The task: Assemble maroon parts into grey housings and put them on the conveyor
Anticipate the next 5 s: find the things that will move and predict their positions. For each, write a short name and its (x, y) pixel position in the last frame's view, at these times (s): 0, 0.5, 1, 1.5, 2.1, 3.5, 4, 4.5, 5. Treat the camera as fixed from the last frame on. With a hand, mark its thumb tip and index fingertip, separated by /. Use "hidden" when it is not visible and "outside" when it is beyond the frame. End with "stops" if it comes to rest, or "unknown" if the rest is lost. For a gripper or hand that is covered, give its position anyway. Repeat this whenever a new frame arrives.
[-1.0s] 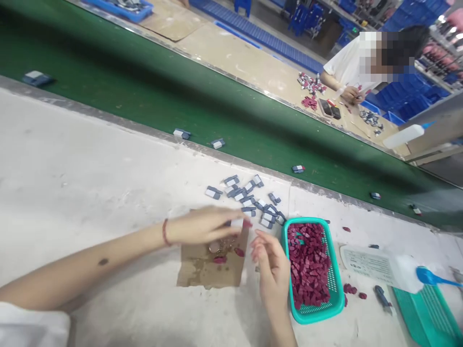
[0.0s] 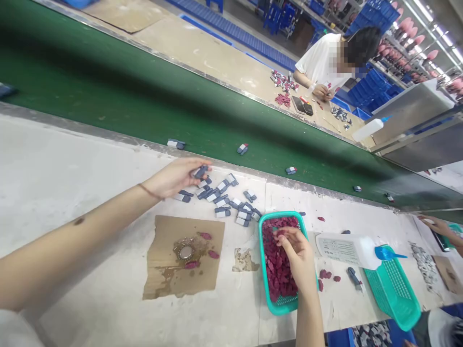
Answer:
grey housing with white label: (200, 173) (172, 232) (171, 229) (166, 234) (158, 249) (230, 160) stops
grey housing with white label: (176, 145) (176, 145) (176, 145) (176, 145) (176, 145) (176, 145) (272, 162) (144, 214) (115, 232)
maroon plastic part: (279, 234) (197, 247) (170, 253) (183, 240) (172, 249) hidden (237, 160) stops
maroon plastic part: hidden hidden hidden hidden hidden hidden (282, 245) (185, 251) (169, 243)
left hand: (206, 163)/(211, 166) (160, 223)/(170, 217) (152, 229)/(163, 222) (154, 237)/(164, 223) (154, 250)/(181, 238) (249, 164)/(252, 156) (265, 164)/(269, 167) (172, 218)/(176, 214) (161, 234)/(170, 227)
right hand: (279, 234)/(277, 232) (199, 244)/(202, 243) (177, 248)/(171, 261) (188, 239)/(188, 246) (174, 243)/(176, 246) (276, 236)/(269, 234) (283, 244)/(277, 237) (195, 248)/(194, 249) (185, 244)/(184, 246)

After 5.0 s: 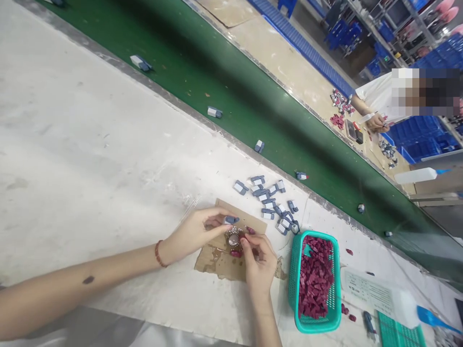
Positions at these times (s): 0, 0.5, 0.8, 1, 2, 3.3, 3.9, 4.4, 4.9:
grey housing with white label: (230, 221) (230, 225) (229, 225) (230, 225) (271, 195) (327, 185) stops
grey housing with white label: (259, 146) (259, 146) (259, 146) (259, 146) (259, 146) (327, 197) (290, 221) (235, 217) (227, 217)
maroon plastic part: (241, 237) (246, 240) (234, 239) (233, 238) (282, 209) hidden (330, 191) stops
maroon plastic part: hidden hidden hidden hidden hidden hidden (338, 278) (239, 245) (234, 239)
left hand: (234, 226)/(235, 220) (234, 226)/(231, 220) (233, 222)/(231, 215) (232, 221)/(229, 215) (284, 206)/(277, 195) (319, 198)/(321, 199) (294, 221)/(276, 223) (237, 222)/(234, 213) (236, 228)/(238, 219)
right hand: (244, 240)/(241, 241) (249, 241)/(249, 241) (239, 245)/(238, 244) (238, 243)/(236, 241) (288, 261)/(290, 246) (319, 269)/(314, 269) (328, 265)/(306, 263) (241, 241)/(235, 247) (241, 240)/(233, 247)

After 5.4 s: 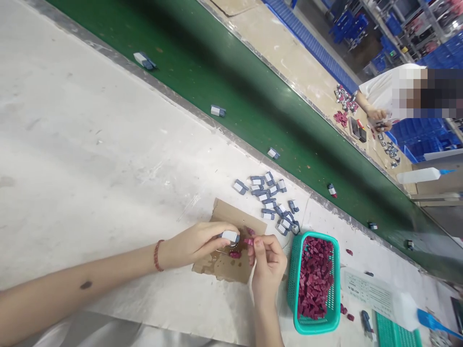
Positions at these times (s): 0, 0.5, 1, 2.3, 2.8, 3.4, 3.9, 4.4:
grey housing with white label: (230, 236) (230, 240) (278, 201) (318, 177) stops
grey housing with white label: (273, 153) (273, 153) (273, 153) (274, 216) (233, 222) (234, 229) (234, 238) (253, 247)
maroon plastic part: (249, 241) (239, 240) (286, 202) (323, 181) stops
maroon plastic part: hidden hidden hidden (333, 287) (236, 247) (249, 238) (246, 245) (280, 260)
left hand: (229, 237)/(238, 237) (230, 241)/(233, 245) (268, 201)/(272, 196) (269, 213)/(262, 206) (236, 221)/(234, 212) (236, 231)/(235, 224) (240, 246)/(230, 233) (252, 251)/(244, 244)
right hand: (257, 237)/(249, 245) (244, 235)/(238, 247) (290, 257)/(282, 250) (294, 263)/(288, 260) (238, 242)/(235, 261) (250, 237)/(246, 248) (248, 236)/(246, 246) (258, 246)/(252, 251)

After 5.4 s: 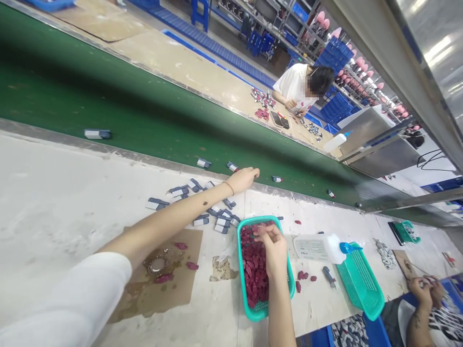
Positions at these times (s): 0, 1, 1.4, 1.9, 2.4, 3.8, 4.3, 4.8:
grey housing with white label: (257, 174) (85, 232) (86, 237) (87, 247) (163, 232) (236, 173) stops
grey housing with white label: (97, 134) (97, 134) (97, 134) (97, 134) (97, 134) (211, 160) (96, 200) (42, 244)
maroon plastic part: (258, 232) (108, 260) (127, 247) (103, 246) (178, 236) (239, 170) stops
maroon plastic part: hidden hidden hidden hidden hidden (225, 242) (108, 261) (122, 253)
left hand: (253, 180)/(259, 180) (132, 234)/(145, 223) (134, 240)/(149, 229) (138, 250)/(155, 240) (184, 239)/(191, 229) (210, 166)/(218, 168) (130, 207)/(137, 192) (117, 238)/(138, 228)
right hand: (258, 227)/(259, 232) (150, 254)/(146, 272) (163, 242)/(162, 254) (149, 241)/(148, 250) (199, 246)/(197, 241) (234, 239)/(233, 238) (148, 259)/(137, 265) (160, 251)/(152, 256)

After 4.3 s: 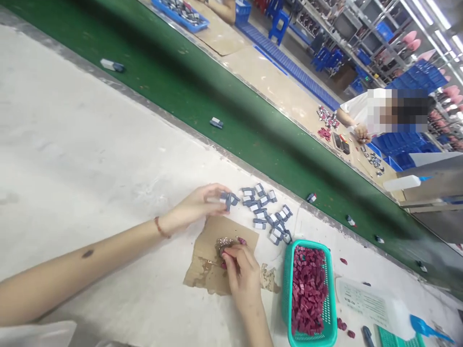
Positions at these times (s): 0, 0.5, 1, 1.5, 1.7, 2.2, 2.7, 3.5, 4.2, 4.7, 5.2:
grey housing with white label: (227, 200) (218, 234) (222, 246) (222, 256) (229, 254) (287, 173) (353, 216) stops
grey housing with white label: (216, 122) (216, 122) (216, 122) (216, 122) (216, 122) (216, 122) (283, 165) (230, 235) (223, 237) (224, 243) (221, 244)
maroon plastic part: (224, 252) (228, 247) (230, 248) (227, 258) (236, 257) (305, 181) (306, 188) stops
maroon plastic part: hidden hidden hidden hidden hidden hidden hidden (232, 257) (231, 249) (240, 250) (232, 247)
left hand: (233, 206)/(232, 193) (223, 231)/(228, 224) (228, 248)/(234, 245) (232, 255)/(231, 261) (240, 255)/(239, 260) (281, 174)/(281, 169) (269, 162)/(272, 161) (233, 231)/(235, 226) (230, 248)/(237, 235) (232, 262)/(228, 243) (231, 255)/(228, 245)
right hand: (229, 254)/(220, 255) (237, 250)/(230, 251) (239, 251)/(233, 252) (231, 261)/(226, 266) (240, 259)/(235, 261) (310, 280)/(302, 273) (305, 262)/(299, 262) (236, 261)/(228, 257) (238, 253)/(231, 250) (246, 252)/(244, 254) (236, 250)/(232, 252)

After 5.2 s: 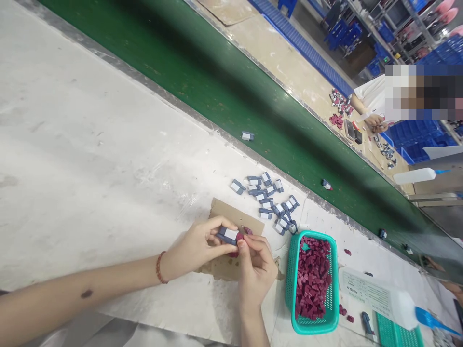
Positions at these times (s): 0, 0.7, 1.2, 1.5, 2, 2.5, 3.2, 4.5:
grey housing with white label: (229, 235) (253, 255) (280, 147) (289, 153) stops
grey housing with white label: (247, 136) (247, 136) (247, 136) (291, 164) (262, 202) (227, 224) (226, 239) (284, 156)
maroon plastic part: (239, 238) (262, 261) (295, 152) (295, 156) stops
maroon plastic part: hidden hidden hidden (314, 268) (236, 246) (242, 241) (234, 245) (279, 153)
left hand: (238, 245)/(234, 235) (248, 254)/(248, 254) (262, 142)/(261, 137) (282, 165)/(285, 160) (257, 206)/(252, 196) (231, 229)/(228, 220) (231, 237)/(232, 231) (268, 158)/(267, 149)
right hand: (243, 240)/(239, 242) (270, 264)/(264, 260) (309, 262)/(301, 252) (313, 270)/(307, 264) (240, 248)/(234, 250) (246, 242)/(242, 245) (236, 248)/(235, 245) (303, 272)/(297, 271)

